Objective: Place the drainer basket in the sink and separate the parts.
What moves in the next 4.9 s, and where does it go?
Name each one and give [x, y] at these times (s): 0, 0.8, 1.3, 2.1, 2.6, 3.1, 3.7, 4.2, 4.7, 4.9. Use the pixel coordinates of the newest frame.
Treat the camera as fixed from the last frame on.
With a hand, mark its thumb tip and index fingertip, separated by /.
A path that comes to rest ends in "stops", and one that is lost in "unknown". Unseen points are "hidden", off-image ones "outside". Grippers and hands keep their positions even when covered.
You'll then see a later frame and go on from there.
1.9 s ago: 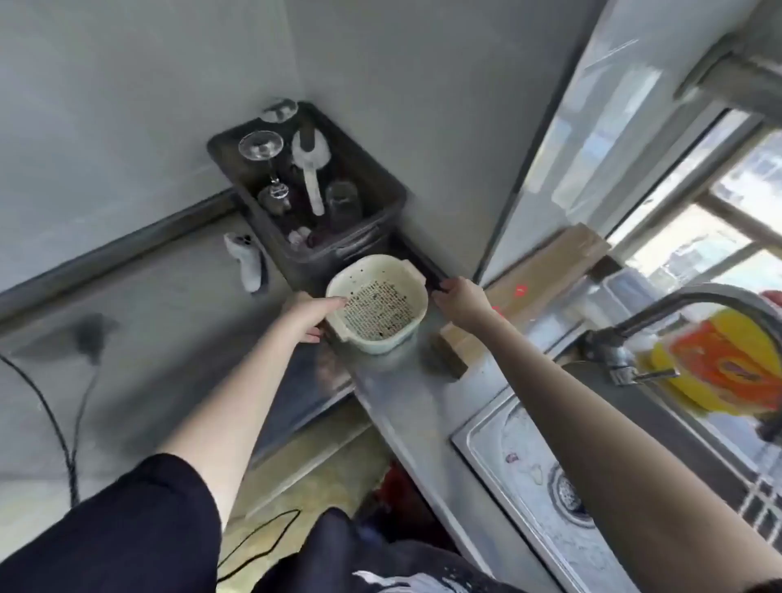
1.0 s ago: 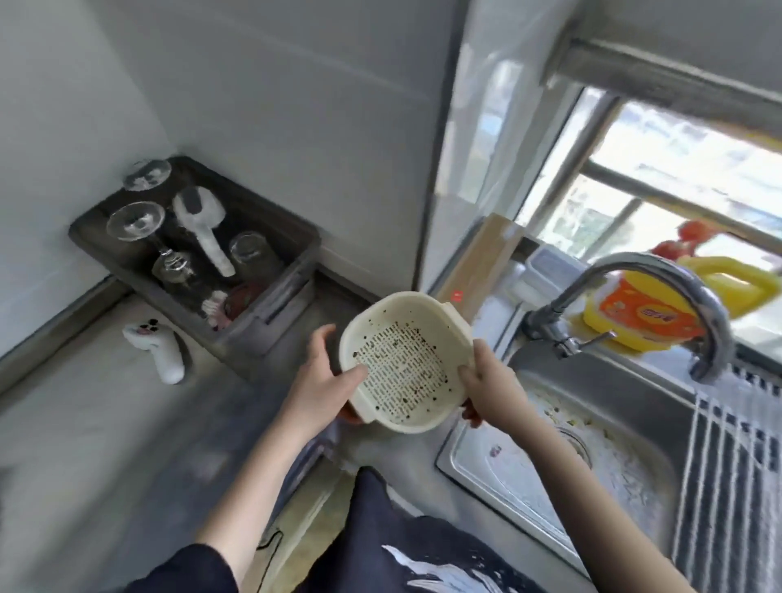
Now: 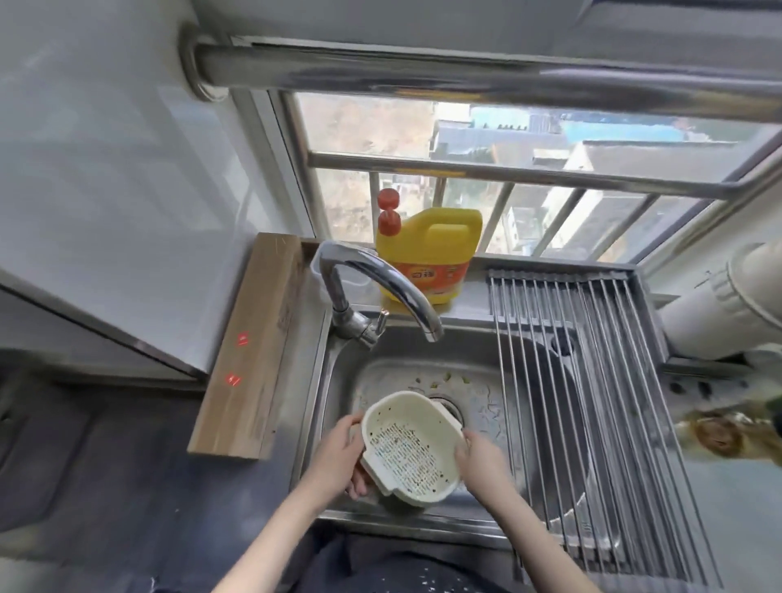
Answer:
cream drainer basket: [412, 445] [397, 434] [456, 385] [481, 390] stops
mint green drainer basket: hidden [388, 488] [381, 443] [397, 417] [404, 422] [424, 418] [484, 419] [520, 439] stops
transparent plastic container: hidden [387, 501] [382, 485] [389, 465] [388, 439] [387, 415] [377, 397] [380, 410] stops
left hand: [370, 427]/[372, 419] [354, 425]/[353, 426] [353, 441]/[347, 435] [367, 424]/[360, 401] [374, 430]/[363, 398] [385, 417]/[376, 421] [365, 410]/[359, 420] [369, 422]/[367, 430] [373, 419]/[367, 431] [362, 486]/[376, 453]
right hand: [460, 445]/[456, 445] [443, 449]/[436, 444] [456, 447]/[462, 435] [475, 428]/[470, 430] [443, 420]/[441, 423] [460, 437]/[453, 435] [474, 467]/[485, 446] [511, 435]/[495, 419] [469, 442]/[440, 444] [438, 421]/[414, 426]

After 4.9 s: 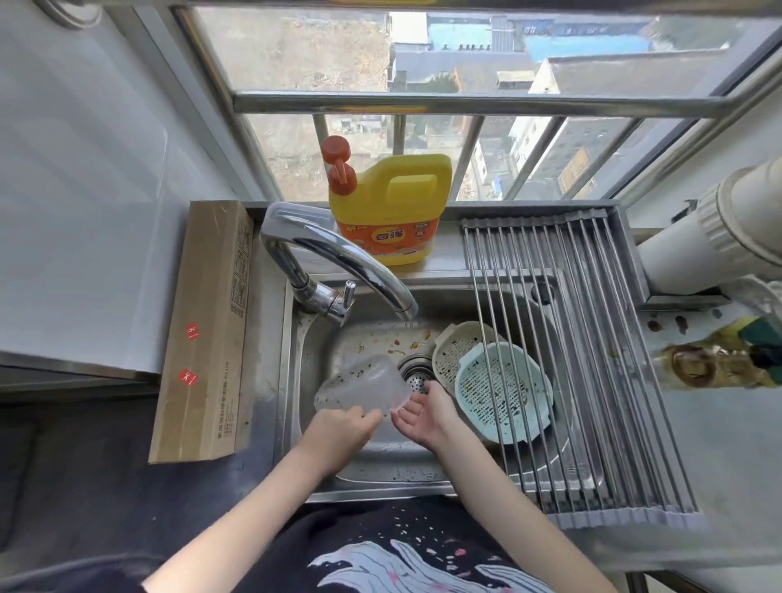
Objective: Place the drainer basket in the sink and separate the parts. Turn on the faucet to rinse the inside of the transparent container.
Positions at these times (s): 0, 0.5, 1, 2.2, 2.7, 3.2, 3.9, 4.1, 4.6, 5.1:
transparent plastic container: [363, 388] [376, 382] [388, 408] [400, 329] [385, 263] [393, 259] [397, 310] [381, 362] [380, 385] [386, 372]
left hand: [348, 465]/[359, 432] [348, 447]/[366, 452] [344, 514]/[360, 477] [340, 335]/[326, 338] [324, 278]/[312, 284] [331, 268]/[327, 270] [335, 319]/[323, 324] [330, 370]/[310, 380] [330, 386]/[319, 375] [336, 375]/[321, 382]
right hand: [421, 388]/[397, 395] [409, 408]/[414, 403] [429, 429]/[425, 428] [408, 114]/[388, 113] [282, 105]/[304, 130] [271, 116]/[313, 167] [310, 40]/[315, 92] [394, 139]/[392, 164] [348, 279]/[337, 270] [349, 292]/[348, 299]

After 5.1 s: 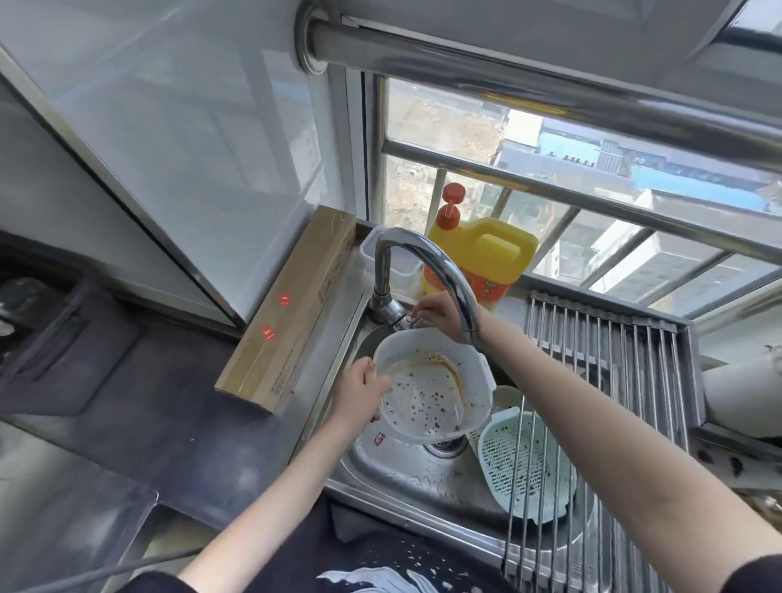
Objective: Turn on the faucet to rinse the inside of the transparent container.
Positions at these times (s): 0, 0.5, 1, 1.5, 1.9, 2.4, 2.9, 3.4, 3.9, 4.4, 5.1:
transparent plastic container: [433, 385] [431, 389] [432, 394] [454, 387] [466, 382] [463, 385] [461, 398] [467, 401] [456, 411] [446, 400] [453, 411]
left hand: [389, 373]/[378, 370] [385, 378]/[378, 376] [385, 380]/[380, 380] [411, 377]/[406, 378] [418, 370]/[407, 369] [418, 380]/[416, 382] [413, 396]/[417, 385] [422, 403]/[434, 386] [413, 398]/[411, 396] [402, 393]/[392, 387] [404, 411]/[417, 395]
right hand: [419, 313]/[415, 319] [426, 325]/[419, 327] [429, 332]/[418, 331] [473, 324]/[458, 319] [510, 357]/[504, 332] [513, 381]/[507, 352] [438, 413]/[429, 367] [441, 423]/[431, 376] [447, 436]/[425, 392] [441, 427]/[429, 383] [427, 425]/[421, 388]

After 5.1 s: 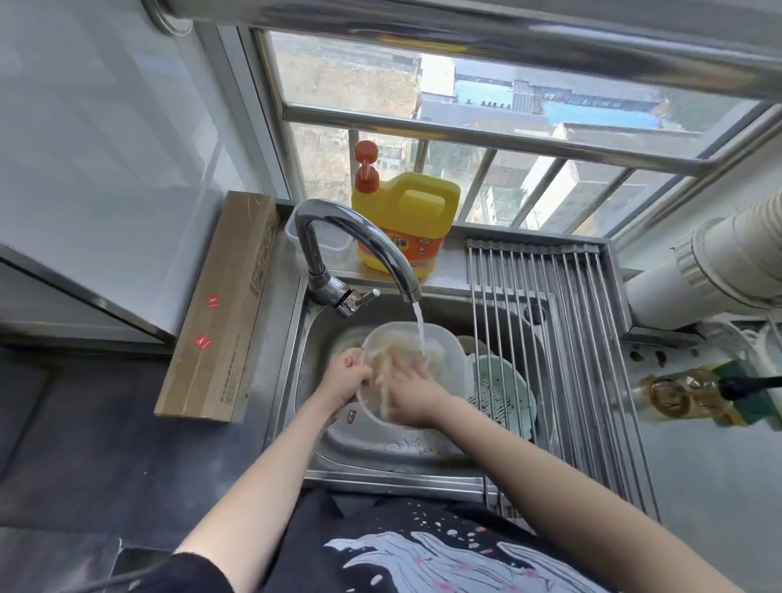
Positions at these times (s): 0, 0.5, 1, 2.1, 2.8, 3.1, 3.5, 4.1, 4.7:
transparent plastic container: [413, 373] [416, 371] [414, 364] [400, 365] [409, 361] [393, 386] [398, 359] [393, 354] [406, 360]
left hand: [366, 385]/[375, 367] [371, 381]/[375, 366] [365, 376]/[374, 360] [355, 367]/[368, 351] [365, 378]/[367, 363] [344, 391]/[346, 373] [356, 359]/[356, 358] [350, 351]/[348, 351] [367, 377]/[371, 362]
right hand: [391, 392]/[379, 358] [398, 397]/[382, 363] [400, 386]/[376, 360] [421, 376]/[414, 361] [400, 377]/[385, 359] [414, 398]/[386, 386] [405, 366]/[382, 338] [385, 391]/[401, 400] [447, 344]/[446, 324]

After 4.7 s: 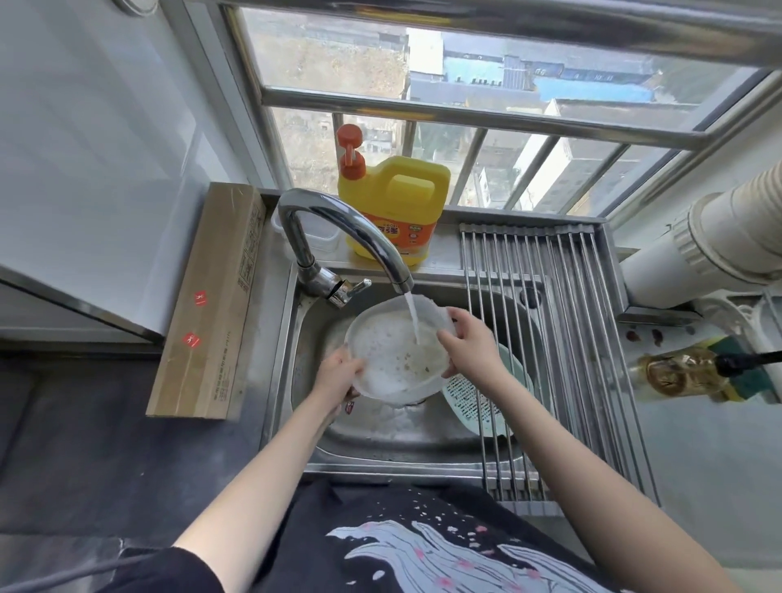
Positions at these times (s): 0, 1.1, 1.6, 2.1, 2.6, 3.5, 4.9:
transparent plastic container: [401, 350] [417, 366] [408, 337] [414, 343] [396, 339] [402, 340] [426, 328]
left hand: [362, 369]/[365, 353] [367, 380]/[367, 368] [367, 345]/[360, 345] [367, 355]/[374, 361] [365, 300]/[352, 316] [372, 303]/[363, 304] [380, 316]/[372, 321]
right hand: [441, 333]/[440, 311] [461, 366]/[450, 330] [452, 331]/[444, 288] [430, 310]/[422, 279] [431, 358]/[435, 343] [433, 363]/[442, 361] [470, 335]/[478, 315]

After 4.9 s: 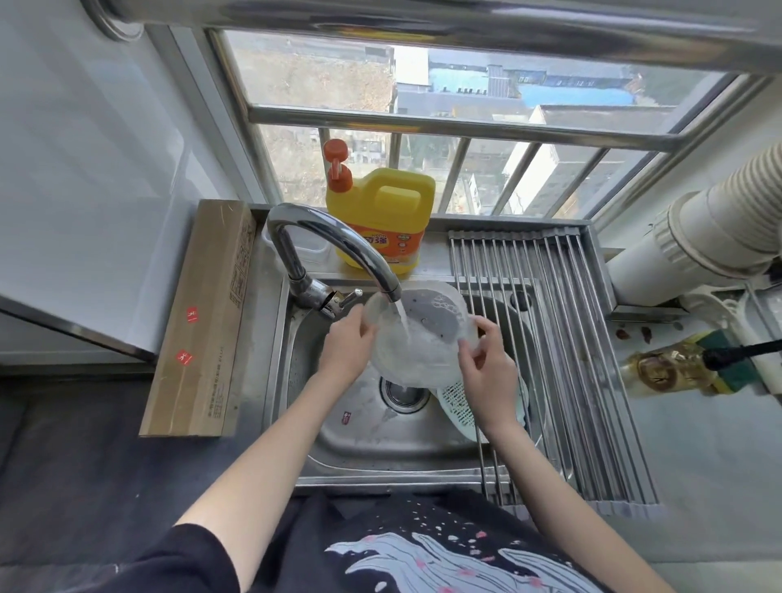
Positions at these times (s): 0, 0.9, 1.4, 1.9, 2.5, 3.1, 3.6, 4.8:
transparent plastic container: [419, 335] [406, 339] [410, 322] [436, 341] [423, 338] [393, 358] [398, 357] [435, 370]
left hand: [373, 325]/[365, 331] [363, 312]/[349, 317] [377, 320]/[370, 309] [379, 323]/[379, 321] [369, 309]/[349, 314] [330, 316]/[329, 336] [326, 321]/[326, 344] [356, 359]/[373, 383]
right hand: [463, 340]/[469, 320] [444, 355]/[454, 354] [450, 360]/[449, 364] [470, 348]/[484, 358] [465, 355]/[474, 353] [438, 372]/[439, 364] [441, 362]/[440, 356] [452, 401]/[461, 407]

